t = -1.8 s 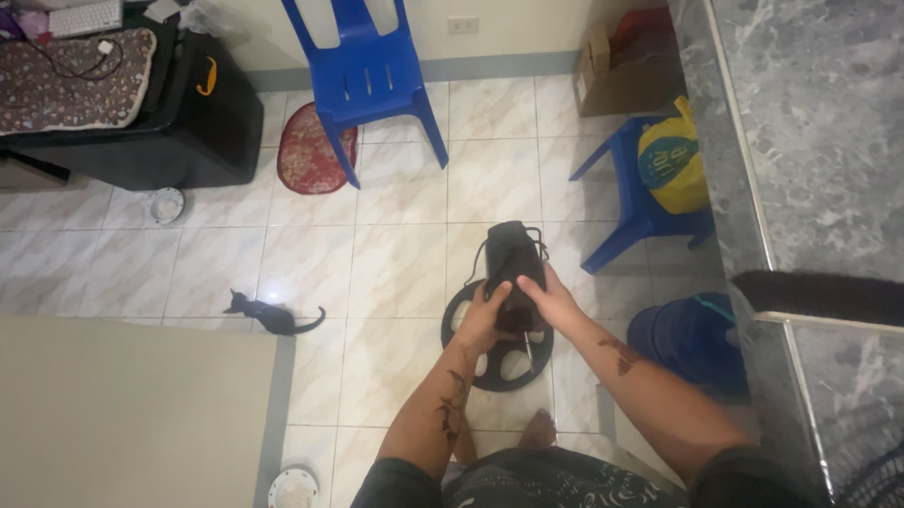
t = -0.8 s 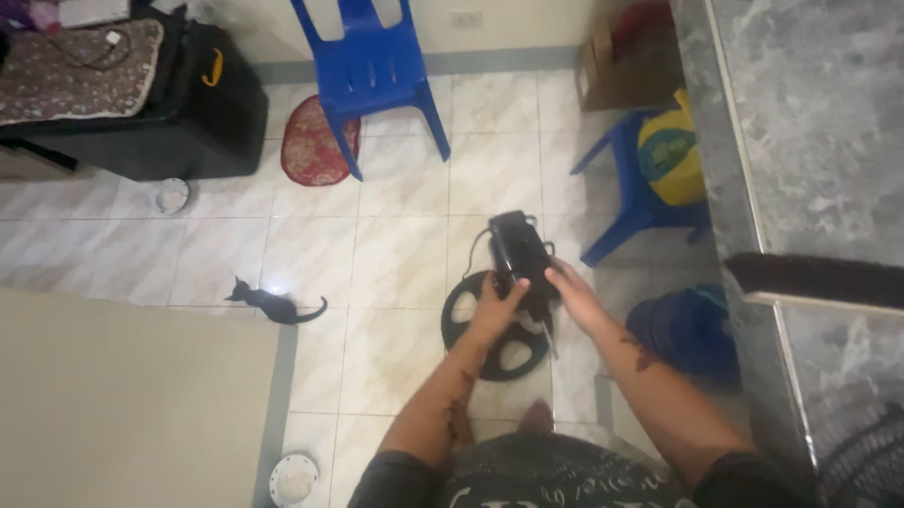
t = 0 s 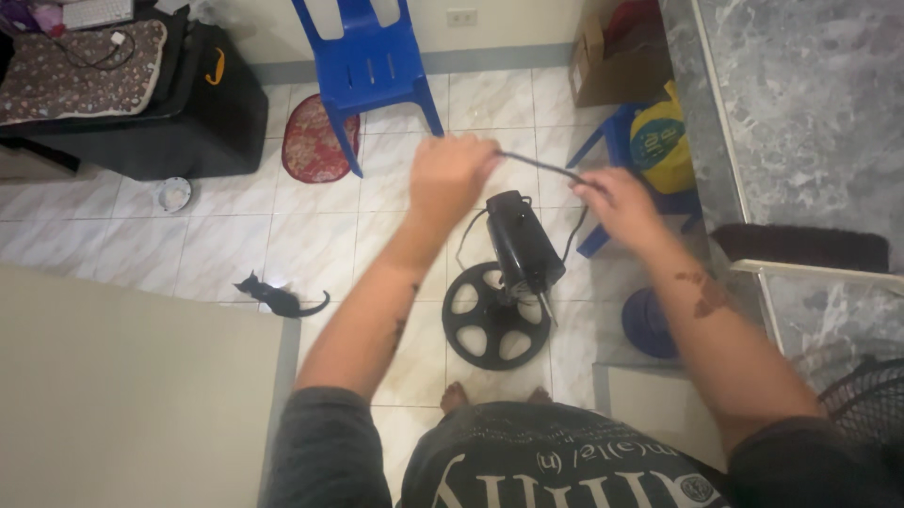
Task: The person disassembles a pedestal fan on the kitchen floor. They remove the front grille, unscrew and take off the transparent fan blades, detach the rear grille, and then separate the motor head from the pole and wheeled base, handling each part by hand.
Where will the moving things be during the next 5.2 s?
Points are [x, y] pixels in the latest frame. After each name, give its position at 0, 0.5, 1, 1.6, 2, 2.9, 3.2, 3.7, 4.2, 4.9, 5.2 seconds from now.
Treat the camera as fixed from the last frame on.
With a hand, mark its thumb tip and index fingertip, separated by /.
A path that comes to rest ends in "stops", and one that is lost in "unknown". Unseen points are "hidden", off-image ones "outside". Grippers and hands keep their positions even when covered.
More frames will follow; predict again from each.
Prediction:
black pedestal fan with round base: [513, 279] [516, 286] [515, 275] [513, 263] [515, 254] [512, 261] [484, 269] [490, 271] [506, 254] [541, 188] [545, 162]
left hand: [502, 158]/[495, 152] [420, 142]/[412, 149] [416, 152]/[422, 169] [430, 197]/[425, 204] [477, 257]/[464, 244] [525, 279]/[508, 244] [495, 285]/[487, 259] [493, 292]/[473, 254] [488, 256]/[465, 213] [534, 259]/[527, 240] [547, 249]/[537, 227]
right hand: [576, 190]/[580, 179] [558, 217]/[558, 214] [556, 243]/[555, 240] [553, 247]/[552, 236] [556, 244]/[555, 234] [537, 247]/[538, 235] [541, 265]/[533, 252] [478, 297]/[486, 280] [493, 259]/[495, 249] [531, 185]/[547, 150] [529, 209]/[549, 166]

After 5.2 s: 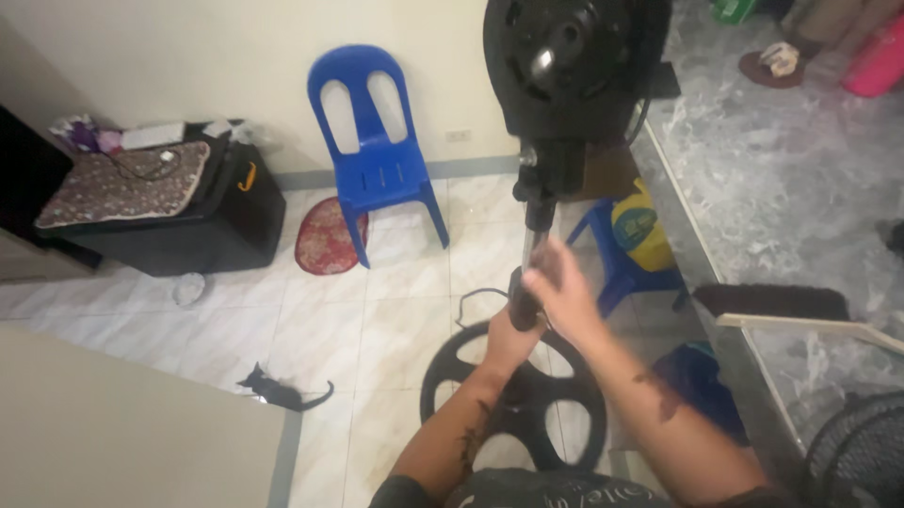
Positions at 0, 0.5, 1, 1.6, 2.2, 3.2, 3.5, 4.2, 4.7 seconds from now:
black pedestal fan with round base: [537, 237] [551, 232] [552, 234] [564, 241] [563, 246] [584, 265] [594, 266] [575, 285] [576, 306]
left hand: [546, 318]/[536, 299] [553, 320]/[544, 303] [557, 329]/[553, 321] [560, 331]/[555, 317] [559, 332]/[554, 320] [562, 345]/[554, 330] [561, 364]/[553, 351] [555, 384]/[523, 346] [565, 382]/[545, 349]
right hand: [526, 274]/[540, 238] [514, 285]/[526, 268] [535, 306]/[519, 277] [560, 310]/[530, 277] [548, 307]/[539, 250] [566, 222]/[567, 213] [586, 181]/[588, 171] [557, 225]/[560, 216] [559, 245]/[561, 235]

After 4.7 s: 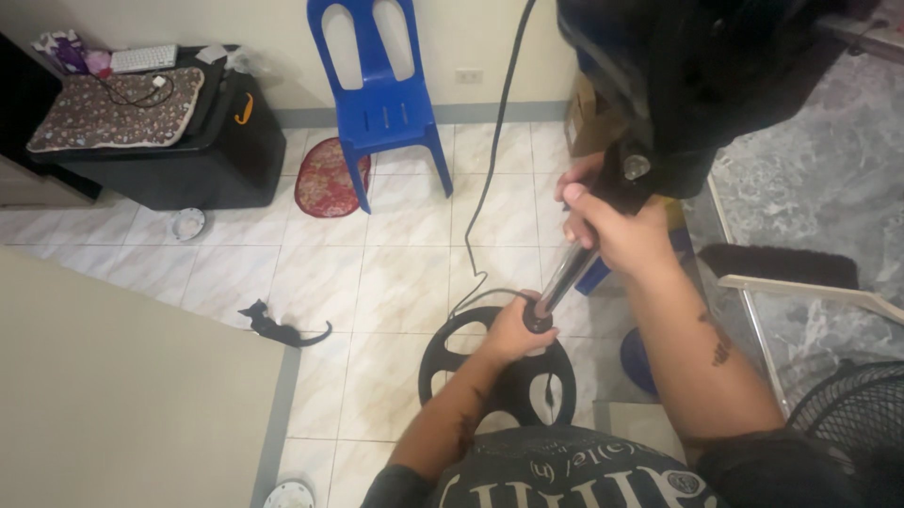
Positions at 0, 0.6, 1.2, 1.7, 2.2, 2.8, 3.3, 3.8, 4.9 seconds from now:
left hand: [557, 333]/[540, 299] [550, 345]/[542, 313] [537, 343]/[545, 297] [544, 341]/[530, 302] [534, 344]/[521, 291] [535, 340]/[521, 304] [534, 339]/[526, 306] [528, 323]/[524, 307] [545, 333]/[517, 303]
right hand: [571, 191]/[575, 180] [580, 186]/[585, 175] [581, 186]/[586, 174] [581, 177]/[587, 164] [581, 173]/[587, 162] stops

